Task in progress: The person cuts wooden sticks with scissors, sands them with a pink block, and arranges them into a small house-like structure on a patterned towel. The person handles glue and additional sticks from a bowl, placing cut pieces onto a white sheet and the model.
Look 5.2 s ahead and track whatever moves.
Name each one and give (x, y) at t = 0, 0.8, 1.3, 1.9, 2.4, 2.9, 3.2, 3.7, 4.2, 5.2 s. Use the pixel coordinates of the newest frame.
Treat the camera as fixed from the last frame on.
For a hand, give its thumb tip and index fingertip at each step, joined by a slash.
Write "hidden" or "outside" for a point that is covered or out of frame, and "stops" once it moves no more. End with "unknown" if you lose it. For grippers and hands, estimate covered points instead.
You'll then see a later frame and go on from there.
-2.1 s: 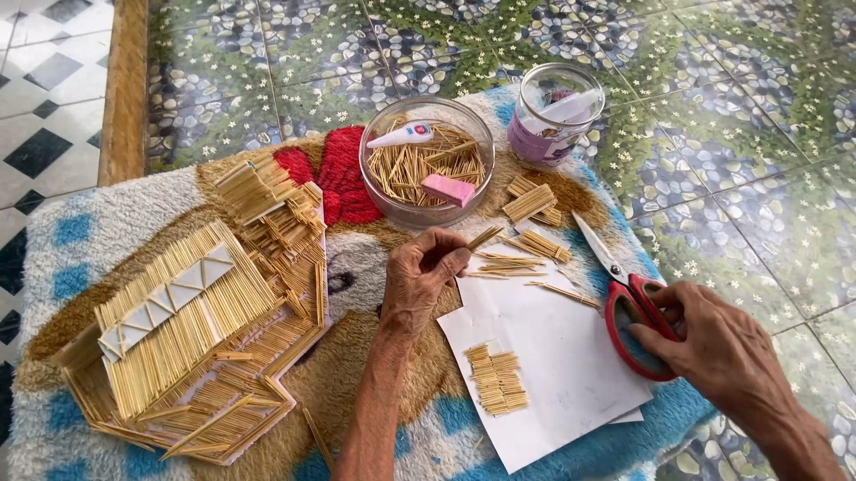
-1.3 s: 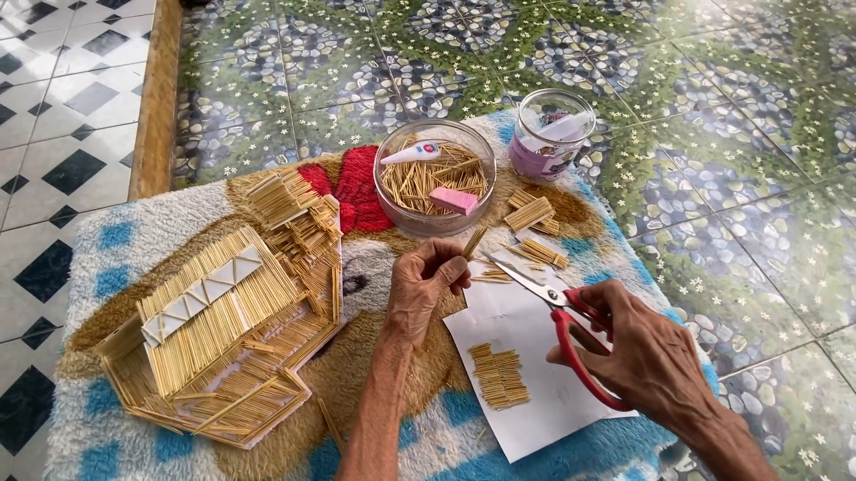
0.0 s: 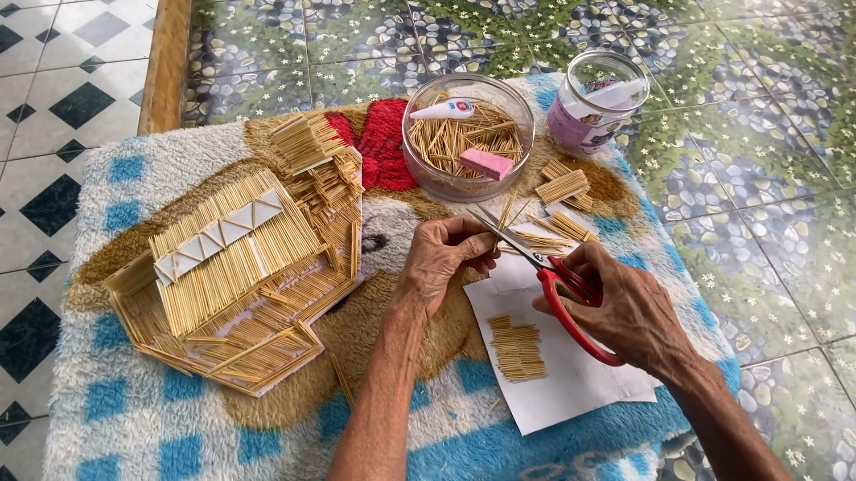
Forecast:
red-handled scissors: (551, 273) (546, 269) (545, 269) (552, 271) (592, 275) (573, 286) (578, 286) (598, 287) (559, 280) (562, 290)
small bunch of wooden sticks: (504, 223) (499, 219) (499, 218) (500, 219) (487, 210) (490, 210) (492, 210) (500, 214) (516, 231) (530, 233)
left hand: (495, 240)/(498, 233) (497, 246)/(494, 238) (491, 241)/(494, 237) (499, 242)/(498, 241) (488, 230)/(489, 229) (491, 233)/(489, 227) (492, 235)/(493, 230) (497, 237)/(496, 234) (505, 253)/(509, 247) (511, 260)/(514, 253)
right hand: (535, 304)/(565, 276) (536, 295)/(563, 266) (533, 301)/(562, 264) (547, 306)/(559, 276) (594, 319)/(607, 284) (581, 311)/(585, 287) (584, 311)/(590, 287) (594, 343)/(609, 289) (546, 329)/(570, 273) (560, 317)/(578, 291)

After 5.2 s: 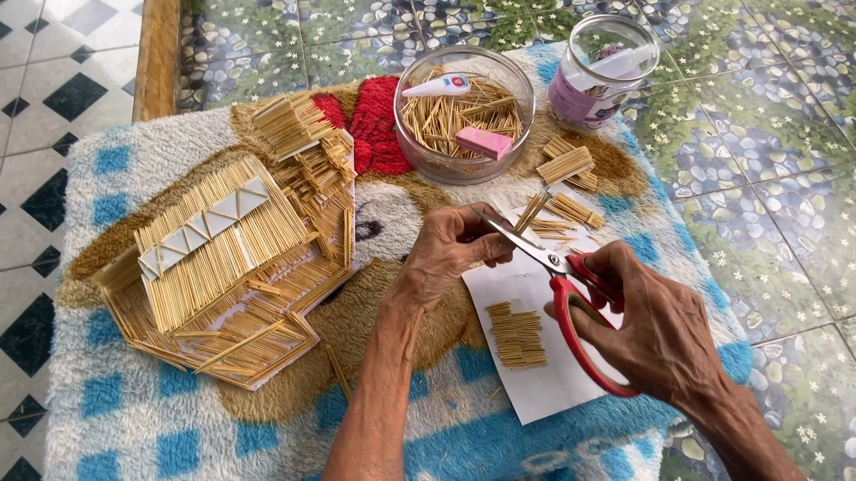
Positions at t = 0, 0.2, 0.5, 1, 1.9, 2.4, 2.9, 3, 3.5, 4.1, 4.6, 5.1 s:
red-handled scissors: (564, 274) (570, 340) (492, 467) (480, 473) (482, 470) (485, 473) (485, 472) (484, 472) (477, 473) (481, 465) (481, 465) outside
small bunch of wooden sticks: (528, 215) (531, 272) (468, 405) (469, 411) (467, 402) (467, 409) (468, 410) (468, 406) (462, 405) (466, 405) (463, 405) (451, 411)
left hand: (509, 244)/(512, 237) (510, 308)/(517, 294) (457, 433)/(442, 440) (452, 435)/(444, 442) (448, 425)/(448, 424) (450, 430)/(445, 432) (453, 428)/(448, 432) (449, 426)/(446, 431) (448, 425)/(441, 430) stops
right hand: (562, 303)/(581, 275) (567, 372)/(581, 338) outside (477, 475)/outside outside outside outside outside outside outside outside outside

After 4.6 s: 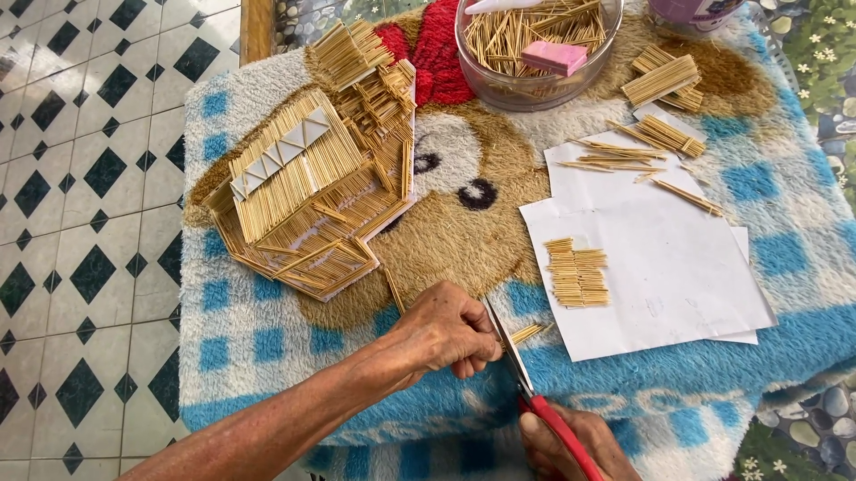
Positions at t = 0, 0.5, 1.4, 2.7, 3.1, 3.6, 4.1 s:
red-handled scissors: (534, 400) (561, 422) (742, 258) (747, 265) stops
small bunch of wooden sticks: (516, 338) (501, 341) (483, 331) (451, 338) (473, 437) (491, 421) (498, 390)
left hand: (500, 355)/(492, 357) (499, 349)/(491, 352) (480, 332)/(482, 340) (455, 353)/(457, 347) (481, 455)/(484, 439) (490, 427)/(492, 415) (494, 392)/(492, 389)
right hand: (518, 415)/(533, 447) (550, 436)/(549, 458) (735, 297)/(738, 271) (493, 350)/(498, 338) (508, 454)/(510, 432) (502, 460)/(504, 442) (491, 431)/(503, 412)

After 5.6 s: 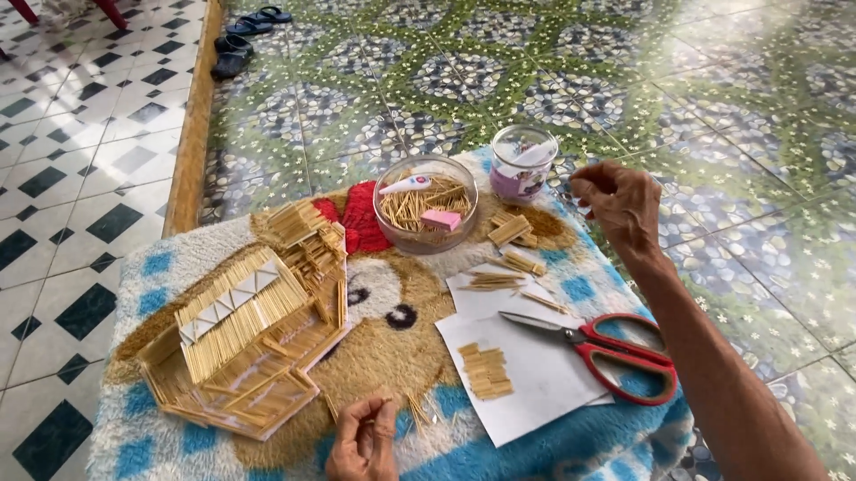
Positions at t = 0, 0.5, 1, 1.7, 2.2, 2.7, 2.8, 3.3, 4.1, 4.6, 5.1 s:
small bunch of wooden sticks: (387, 398) hidden hidden hidden (400, 414) (423, 422) (424, 422) (429, 435) (437, 447) (444, 466) outside
pink sanding block: (441, 219) (441, 219) (428, 220) (403, 441) (449, 366) (438, 373) (438, 373) (438, 373) (440, 427) (464, 474) outside
right hand: (573, 181)/(572, 180) (528, 146)/(525, 146) (424, 220)/(438, 216) (425, 456)/(397, 427) (437, 383)/(448, 360) (440, 421)/(440, 421) (442, 423)/(438, 422) (447, 415)/(440, 410) (444, 439)/(431, 417) outside/(456, 454) outside

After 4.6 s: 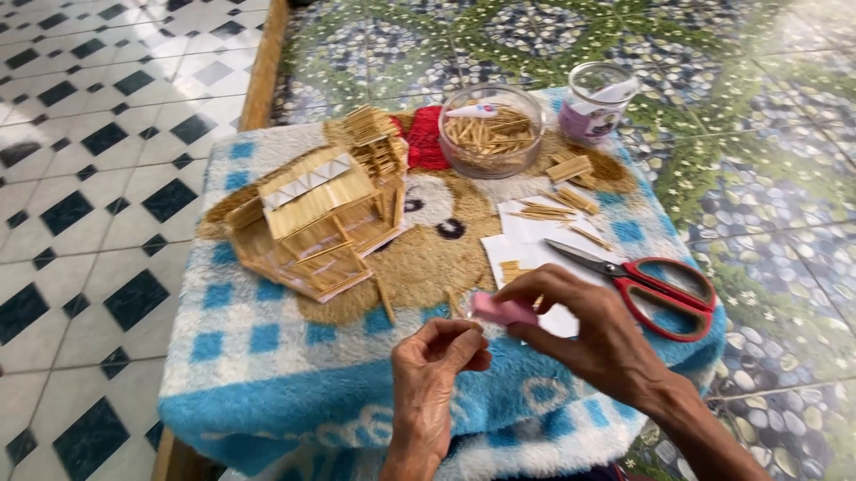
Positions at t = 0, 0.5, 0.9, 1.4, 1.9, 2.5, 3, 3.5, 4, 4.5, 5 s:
small bunch of wooden sticks: (477, 329) (470, 340) (463, 350) (472, 379) (497, 425) (474, 394) (449, 376) (438, 375) (451, 387) (455, 388) (459, 390)
pink sanding block: (503, 310) (483, 347) (514, 284) (474, 278) (474, 278) (474, 278) (480, 277) (451, 333) (482, 365) (470, 418) (478, 405)
left hand: (481, 333)/(479, 329) (480, 341)/(492, 341) (462, 356)/(468, 355) (470, 389)/(470, 385) (497, 433)/(512, 420) (477, 398)/(475, 410) (451, 388)/(460, 392) (448, 381)/(444, 393) (456, 395)/(457, 405) (469, 415)/(469, 415) (461, 400)/(471, 410)
right hand: (505, 328)/(497, 302) (508, 357)/(484, 340) (520, 298)/(508, 274) (477, 376)/(446, 372) (498, 423)/(484, 425) (477, 392)/(485, 394) (475, 291)/(480, 269) (449, 343)/(454, 325) (487, 386)/(463, 354) (483, 420)/(467, 404) (499, 422)/(485, 403)

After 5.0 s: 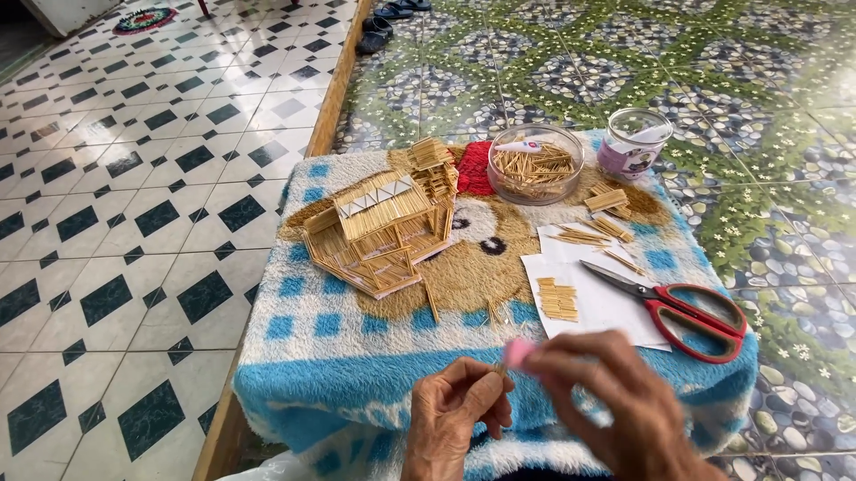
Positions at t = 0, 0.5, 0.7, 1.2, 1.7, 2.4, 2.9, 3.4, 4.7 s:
small bunch of wooden sticks: (502, 369) (506, 379) (508, 383) (504, 375) (496, 369) (485, 360) (478, 325) hidden hidden
pink sanding block: (523, 355) (506, 369) (531, 347) (522, 352) (517, 365) (520, 301) (491, 259) stops
left hand: (503, 377)/(511, 388) (504, 377)/(511, 391) (506, 390)/(517, 390) (508, 385)/(503, 395) (507, 385)/(507, 394) (482, 364)/(494, 375) (475, 325)/(483, 334) (522, 367)/(520, 372) (467, 293)/(474, 291)
right hand: (537, 383)/(527, 360) (528, 402)/(507, 373) (547, 377)/(521, 332) (544, 376)/(525, 355) (533, 398)/(523, 371) (525, 310)/(521, 296) (494, 266)/(486, 256) (529, 325)/(523, 328) (589, 276)/(587, 273)

